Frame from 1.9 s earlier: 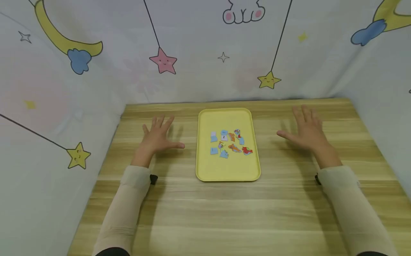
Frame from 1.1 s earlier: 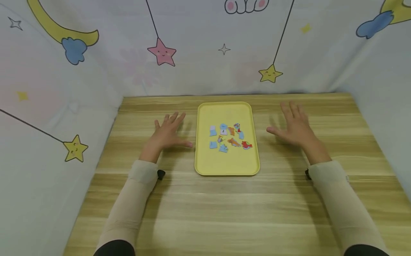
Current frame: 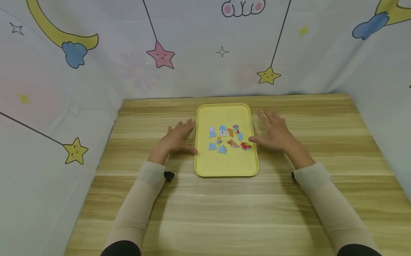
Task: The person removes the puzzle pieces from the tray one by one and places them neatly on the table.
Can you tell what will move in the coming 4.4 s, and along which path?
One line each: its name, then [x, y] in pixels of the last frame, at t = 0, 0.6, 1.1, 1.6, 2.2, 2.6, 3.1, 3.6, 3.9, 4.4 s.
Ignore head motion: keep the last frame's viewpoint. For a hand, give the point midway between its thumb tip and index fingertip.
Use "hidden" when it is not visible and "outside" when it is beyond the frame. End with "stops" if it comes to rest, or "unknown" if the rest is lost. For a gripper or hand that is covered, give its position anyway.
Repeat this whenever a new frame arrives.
red puzzle piece: [245, 146] [245, 146] [245, 146] [244, 145] [245, 143] [252, 134] [274, 127] stops
right hand: [250, 125] [243, 138] [240, 146] [240, 147] [240, 147] [247, 137] [266, 128] [270, 129] [269, 128] [258, 128]

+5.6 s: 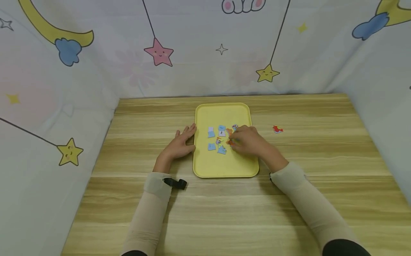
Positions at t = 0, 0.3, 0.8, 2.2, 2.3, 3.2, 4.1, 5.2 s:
long orange puzzle piece: [230, 143] [230, 142] [230, 143] [232, 142] [232, 142] [238, 138] hidden hidden
right hand: [227, 144] [226, 145] [226, 146] [225, 140] [225, 140] [231, 139] [246, 131] [269, 125]

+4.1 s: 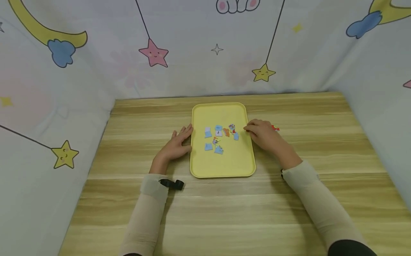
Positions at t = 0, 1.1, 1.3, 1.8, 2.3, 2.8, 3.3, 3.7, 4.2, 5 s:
right hand: [242, 131] [266, 125] [269, 125] [273, 127] [275, 127] [274, 127] [269, 124] [257, 123] [243, 128] [229, 130]

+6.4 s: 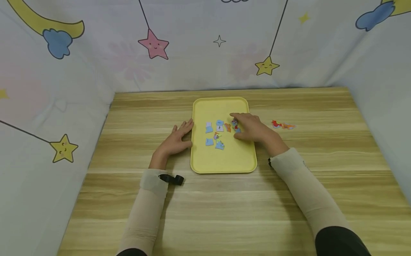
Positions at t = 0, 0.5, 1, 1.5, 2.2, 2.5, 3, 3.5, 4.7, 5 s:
blue and red cartoon puzzle piece: [236, 127] [237, 127] [243, 124] [248, 122] [258, 120] [261, 119] [263, 119] [264, 121] hidden hidden
right hand: [228, 125] [230, 126] [236, 123] [241, 121] [250, 117] [253, 117] [255, 117] [256, 119] [240, 122] [234, 124]

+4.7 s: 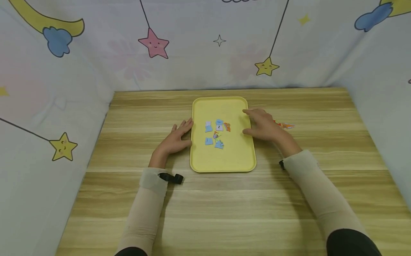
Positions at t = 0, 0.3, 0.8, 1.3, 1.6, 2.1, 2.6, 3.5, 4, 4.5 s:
yellow and blue cartoon puzzle piece: [218, 140] [218, 140] [218, 140] [218, 140] [218, 140] [217, 139] [218, 139] [220, 137] [228, 133] [238, 129]
right hand: [239, 121] [234, 124] [223, 129] [213, 135] [210, 138] [211, 139] [211, 139] [213, 135] [221, 130] [232, 127]

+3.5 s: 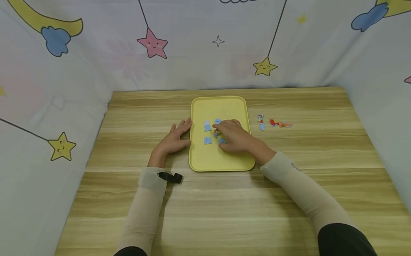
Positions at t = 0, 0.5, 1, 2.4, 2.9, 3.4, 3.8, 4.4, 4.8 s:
yellow and blue cartoon puzzle piece: [219, 137] [227, 132] [237, 129] [282, 124] [295, 126] [301, 129] stops
right hand: [213, 135] [220, 130] [231, 126] [277, 123] [289, 124] [294, 126] [295, 126] [278, 122] [258, 120]

